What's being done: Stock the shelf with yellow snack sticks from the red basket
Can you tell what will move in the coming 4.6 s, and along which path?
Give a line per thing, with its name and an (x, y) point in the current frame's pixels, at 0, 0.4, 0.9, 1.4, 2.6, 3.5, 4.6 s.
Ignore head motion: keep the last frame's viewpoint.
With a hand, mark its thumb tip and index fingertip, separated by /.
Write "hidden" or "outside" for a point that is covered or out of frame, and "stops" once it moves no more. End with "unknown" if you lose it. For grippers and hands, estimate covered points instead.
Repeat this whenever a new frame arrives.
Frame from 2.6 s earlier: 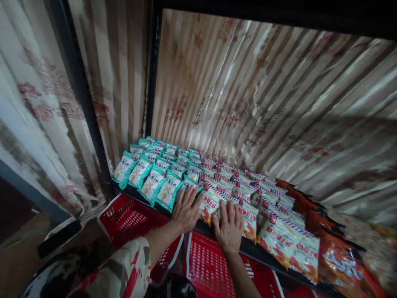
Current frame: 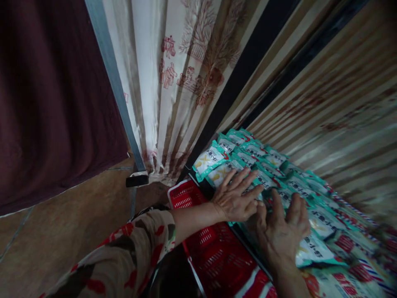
left hand: (254, 203)/(260, 184) (261, 205)/(261, 187) (261, 197)/(261, 177) (258, 200)/(260, 179) (263, 205)/(256, 176) (261, 207)/(254, 181) (228, 160)/(223, 146)
right hand: (258, 203)/(272, 190) (269, 206)/(279, 194) (268, 204)/(283, 192) (263, 204)/(270, 192) (250, 166)/(248, 156) (237, 153)/(238, 147) (239, 152)/(239, 147)

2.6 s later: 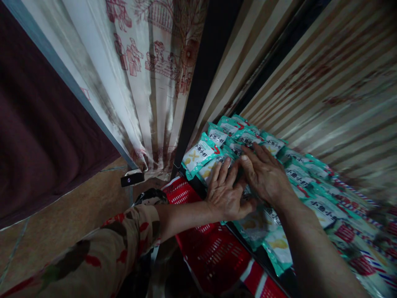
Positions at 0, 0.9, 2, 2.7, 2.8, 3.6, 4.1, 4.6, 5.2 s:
left hand: (258, 203)/(250, 170) (256, 204)/(248, 175) (218, 155)/(212, 139) (219, 158)/(221, 139) (220, 158)/(221, 139) (256, 194)/(263, 173) (277, 240)/(286, 214) (277, 251)/(283, 226) (291, 258)/(303, 233)
right hand: (243, 160)/(241, 147) (229, 146)/(230, 137) (230, 144)/(231, 138) (232, 125)/(237, 121) (232, 126)/(235, 124) (261, 137)/(261, 134) (276, 163)/(271, 156) (286, 183)/(283, 171) (303, 188)/(300, 177)

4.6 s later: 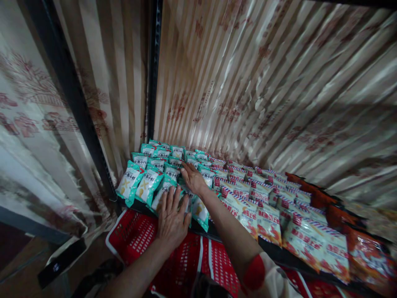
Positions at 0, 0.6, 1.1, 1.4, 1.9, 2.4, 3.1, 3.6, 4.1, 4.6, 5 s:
left hand: (191, 213)/(189, 196) (200, 213)/(197, 194) (210, 218)/(207, 199) (216, 223)/(217, 206) (217, 224)/(216, 207) (230, 248)/(242, 233) (231, 254)/(238, 230) (232, 252)/(234, 227) (236, 250)/(232, 226) (250, 250)/(245, 227) (247, 228)/(239, 212)
right hand: (183, 171)/(182, 165) (193, 169)/(193, 164) (194, 165)/(193, 161) (207, 174)/(204, 169) (212, 178)/(208, 174) (225, 183)/(220, 178) (240, 199)/(236, 202) (240, 197)/(234, 199) (258, 209)/(248, 204) (273, 240)/(260, 227) (271, 248)/(258, 234)

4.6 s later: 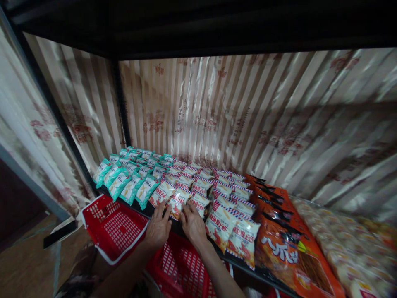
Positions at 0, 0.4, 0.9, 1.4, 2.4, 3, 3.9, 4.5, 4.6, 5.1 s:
left hand: (167, 221)/(170, 206) (168, 204)/(168, 194) (174, 202)/(177, 192) (181, 217)/(184, 208) (184, 241)/(188, 224) (189, 259)/(191, 238) (205, 237)/(209, 220) (201, 217)/(206, 205) (203, 216)/(207, 202) (202, 205)/(206, 198)
right hand: (184, 214)/(182, 206) (180, 219)/(177, 210) (181, 214)/(178, 209) (188, 214)/(189, 202) (209, 230)/(209, 214) (217, 242)/(215, 225) (229, 256)/(221, 239) (223, 245)/(220, 232) (223, 244)/(221, 230) (219, 241)/(219, 227)

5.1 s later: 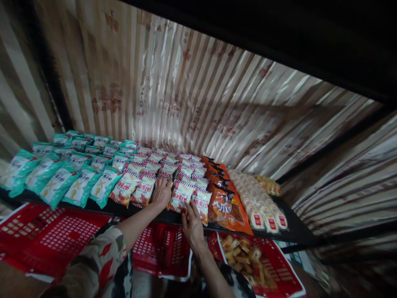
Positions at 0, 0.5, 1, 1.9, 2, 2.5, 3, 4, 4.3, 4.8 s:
left hand: (169, 187)/(172, 180) (167, 182)/(170, 181) (168, 183)/(170, 180) (188, 222)/(190, 213) (188, 222)/(191, 213) (186, 219)/(189, 206) (189, 214)/(192, 203) (188, 214)/(194, 203) (190, 205)/(194, 195) (196, 200)/(202, 195)
right hand: (185, 213)/(184, 202) (180, 210)/(182, 197) (178, 208)/(179, 195) (194, 186)/(193, 180) (193, 184)/(191, 179) (189, 179)/(187, 179) (191, 171)/(189, 170) (191, 162)/(191, 162) (190, 160)/(189, 163) (194, 158)/(192, 158)

